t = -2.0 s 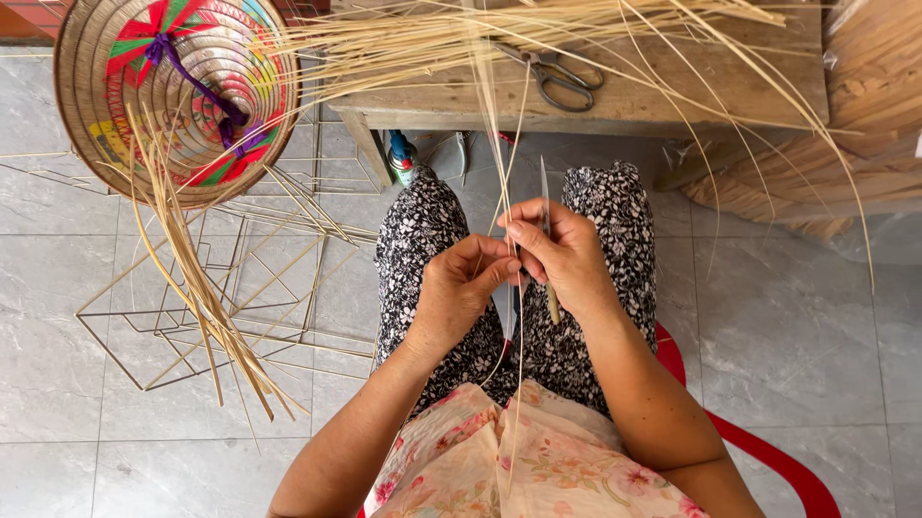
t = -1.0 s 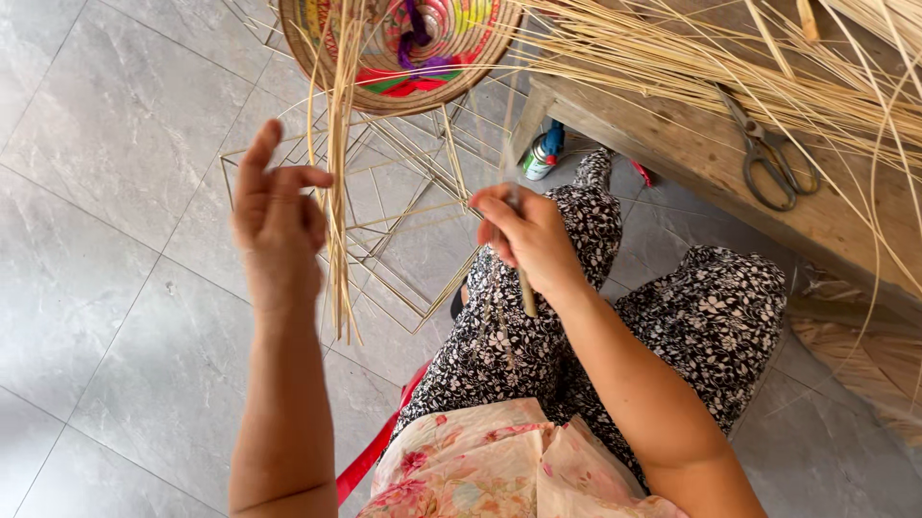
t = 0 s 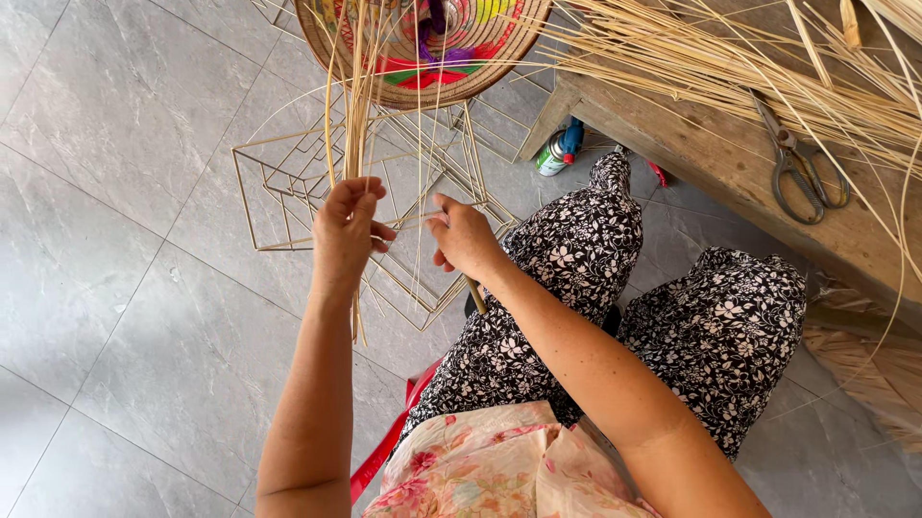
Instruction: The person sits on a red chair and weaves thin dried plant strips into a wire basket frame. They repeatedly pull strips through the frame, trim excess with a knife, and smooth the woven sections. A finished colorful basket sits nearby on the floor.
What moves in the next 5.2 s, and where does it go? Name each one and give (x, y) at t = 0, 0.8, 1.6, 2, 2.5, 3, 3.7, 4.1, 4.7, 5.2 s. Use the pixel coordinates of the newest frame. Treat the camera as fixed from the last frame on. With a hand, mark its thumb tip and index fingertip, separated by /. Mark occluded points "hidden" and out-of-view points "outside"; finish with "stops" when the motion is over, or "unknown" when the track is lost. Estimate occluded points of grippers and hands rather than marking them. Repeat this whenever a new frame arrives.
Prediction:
knife with wooden handle: (458, 262) (683, 259) (713, 355) (762, 456) (801, 440) outside (818, 513) (808, 505) (793, 491) (788, 467)
thin pale plant strip: (363, 199) (637, 240) (639, 243) (786, 379) (782, 386) (794, 426) (794, 402) (786, 395) (774, 386) (763, 367)
left hand: (367, 194)/(376, 185) (554, 292)/(555, 294) (676, 214)/(678, 211) (729, 403)/(776, 396) (777, 485)/(847, 497) (832, 514)/outside (799, 415)/(873, 406) (793, 409)/(854, 398) (783, 396)/(842, 384) (763, 374)/(829, 360)
right hand: (429, 221)/(433, 199) (669, 229)/(656, 230) (693, 356)/(655, 330) (721, 429)/(706, 434) (858, 470)/(723, 382) outside/(872, 461) (881, 504)/(841, 400) (865, 488)/(835, 394) (847, 470)/(816, 386) (838, 437)/(809, 366)

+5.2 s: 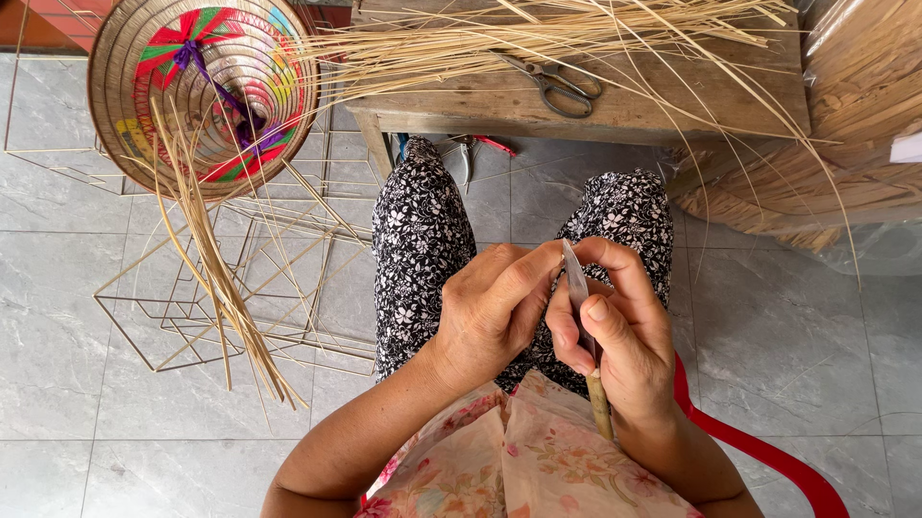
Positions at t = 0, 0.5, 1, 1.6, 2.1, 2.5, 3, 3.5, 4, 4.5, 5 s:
knife with wooden handle: (586, 340) (582, 291) (579, 261) (545, 285) (541, 291) (555, 286) stops
thin pale plant strip: (556, 269) (546, 224) (532, 180) (454, 168) (321, 213) (205, 252) (241, 262) (241, 262) (274, 224) (273, 228) (281, 229)
left hand: (548, 276)/(559, 242) (548, 222)/(547, 204) (525, 184)/(522, 140) (401, 29)/(403, 43) outside (209, 339)/(205, 338) (317, 366)/(313, 354) (313, 349)/(308, 340) (314, 245)/(268, 252) (304, 238)/(291, 255) (304, 258)/(304, 271)
right hand: (597, 297)/(570, 252) (586, 238)/(562, 199) (568, 197)/(539, 174) (492, 238)/(476, 227) (506, 258)/(499, 251) (523, 250)/(515, 244) (527, 256)/(519, 250) (528, 253)/(523, 248) (524, 253)/(519, 247) stops

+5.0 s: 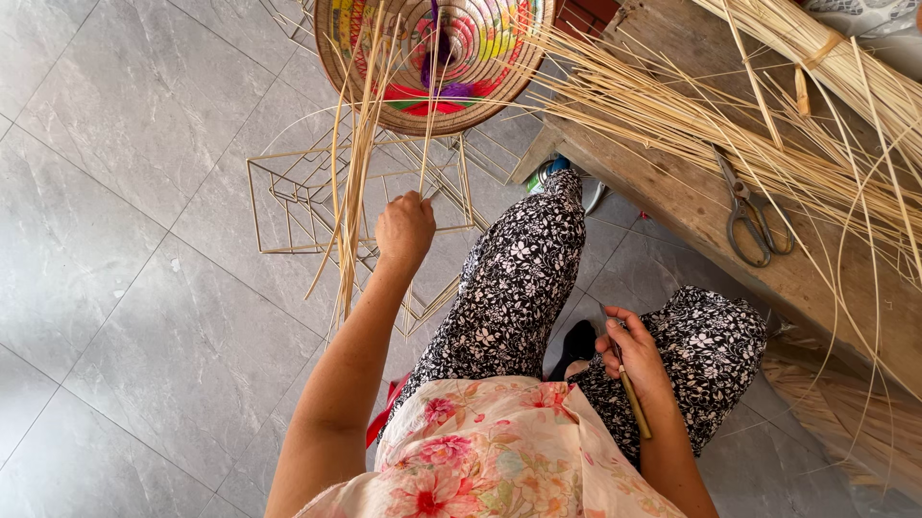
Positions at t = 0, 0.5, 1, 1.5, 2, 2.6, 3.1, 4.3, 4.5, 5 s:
knife with wooden handle: (622, 370) (626, 369) (627, 371) (626, 370) (625, 368) (625, 369) (644, 355) (608, 411) (604, 419) (763, 388)
thin pale plant strip: (425, 165) (435, 145) stops
long tan plant strip: (334, 170) (331, 163) (325, 182) (298, 197) (286, 234) (214, 258) (603, 140) (751, 148) (781, 164) outside
left hand: (427, 201)/(417, 212) (333, 165)/(320, 173) (329, 182)/(328, 187) (302, 216)/(297, 218) (293, 243)/(283, 247) (216, 269)/(208, 270) (496, 150)/(488, 111) (791, 40)/(801, 4) (833, 25)/outside (871, 232)/(905, 200)
right hand: (611, 322)/(603, 310) (615, 321)/(607, 308) (615, 321)/(607, 310) (614, 321)/(606, 308) (614, 320)/(607, 307) (615, 320)/(607, 308) (628, 313)/(613, 286) (602, 369)/(595, 372) (600, 374)/(593, 377) (816, 349)/(793, 292)

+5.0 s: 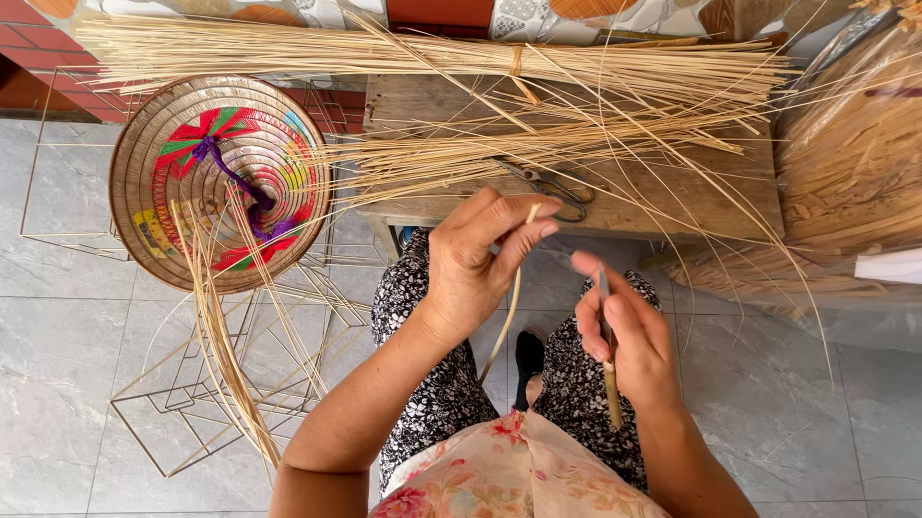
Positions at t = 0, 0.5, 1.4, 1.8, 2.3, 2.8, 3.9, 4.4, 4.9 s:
knife with wooden handle: (608, 348) (604, 347) (602, 349) (608, 350) (606, 339) (618, 333) (589, 334) (545, 369) (544, 384)
long tan plant strip: (516, 281) (539, 301) (538, 301) (543, 280) (542, 273) (533, 272) (526, 292) (497, 264) (464, 176)
left hand: (555, 228)/(551, 202) (574, 258)/(578, 229) (575, 268)/(580, 240) (569, 266)/(578, 245) (562, 261)/(569, 240) (549, 271)/(551, 253) (564, 234)/(568, 222) (467, 96)/(478, 114) (282, 39)/(293, 95)
right hand: (616, 300)/(586, 263) (620, 284)/(580, 242) (612, 286)/(583, 254) (609, 279)/(583, 255) (599, 260)/(578, 251) (617, 259)/(588, 246) (555, 262)/(538, 241) (504, 318)/(499, 316) (512, 340)/(509, 340)

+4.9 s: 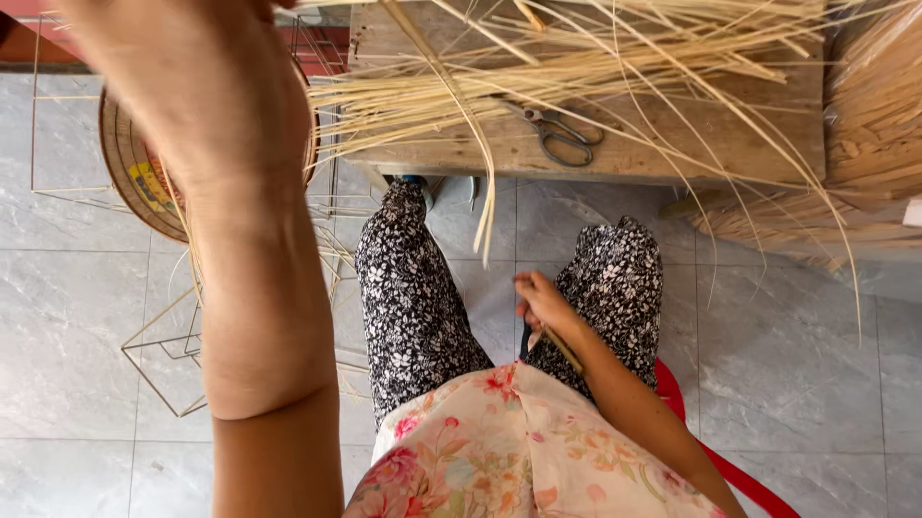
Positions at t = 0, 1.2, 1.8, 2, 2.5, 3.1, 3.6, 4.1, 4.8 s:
knife with wooden handle: (550, 331) (652, 275) (656, 307) (643, 316) (637, 318) (623, 315) (640, 311) (631, 300) (616, 287)
long tan plant strip: (454, 94) (616, 272) (570, 268) (600, 224) (598, 224) (596, 220) (601, 219) (603, 213) (592, 205)
slender split plant strip: hidden (526, 177) (524, 248) (529, 244) (528, 242) (531, 244) (528, 241) (533, 238) (492, 270)
left hand: outside (555, 175)/(560, 139) (593, 216)/(597, 197) (594, 221)/(596, 204) (594, 221)/(595, 207) (591, 220)/(592, 205) (595, 222)/(594, 203) (587, 208)/(593, 200) (575, 210)/(573, 188)
right hand: (518, 288)/(515, 287) (618, 236)/(620, 239) (687, 261)/(642, 193) (665, 247)/(621, 203) (650, 247)/(614, 212) (631, 239)/(609, 211) (651, 229)/(621, 208) (649, 213)/(615, 207) (610, 207)/(588, 202)

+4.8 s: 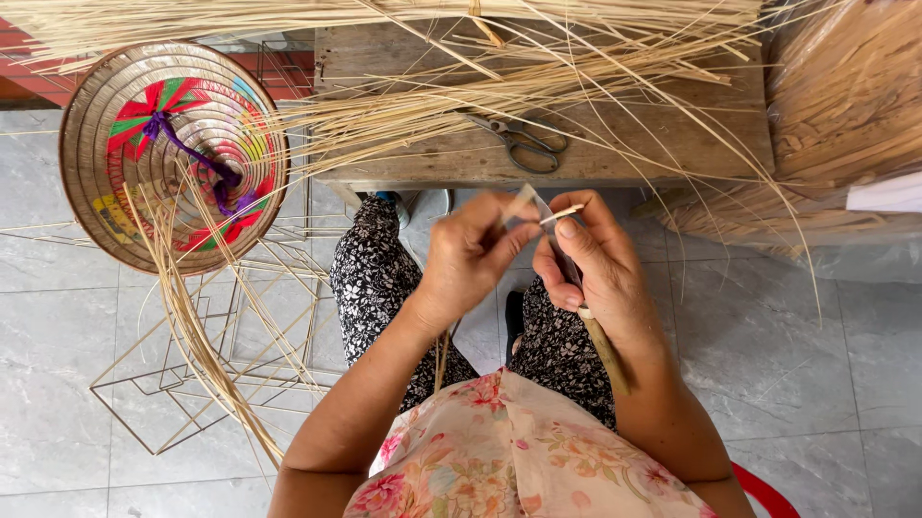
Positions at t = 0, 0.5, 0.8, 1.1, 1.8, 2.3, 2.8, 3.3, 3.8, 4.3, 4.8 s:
knife with wooden handle: (578, 295) (560, 314) (545, 323) (536, 336) (576, 319) (557, 287) (650, 223) (342, 237) (312, 258) (334, 280) (399, 311)
long tan plant strip: (549, 220) (504, 244) (494, 191) (465, 175) (446, 180) (419, 213) (315, 401) outside (266, 517) (272, 499) (330, 405)
slender split plant strip: (461, 288) (437, 259) (397, 249) (364, 234) (278, 195) (299, 221) (80, 382) outside (146, 505) (151, 490) (195, 448)
thin pale split plant strip: hidden hidden hidden (472, 202) (476, 197) (446, 240) (611, 186) (275, 227) (266, 255) (267, 266) (227, 288)
left hand: (535, 226)/(531, 206) (543, 174)/(539, 168) (487, 79)/(484, 91) (372, 33)/(371, 89) (229, 55)/(246, 87) (273, 118)/(285, 140) outside/(9, 366) outside outside/(10, 494) (14, 471)/(41, 455) (97, 406)/(109, 402)
right hand: (564, 220)/(545, 218) (516, 239)/(509, 243) (499, 264)/(498, 267) (496, 288)/(495, 285) (547, 278)/(534, 281) (511, 267)/(516, 253) (623, 183)/(618, 179) (284, 235)/(289, 239) (280, 269)/(287, 264) (314, 294)/(324, 296) (343, 309)/(347, 332)

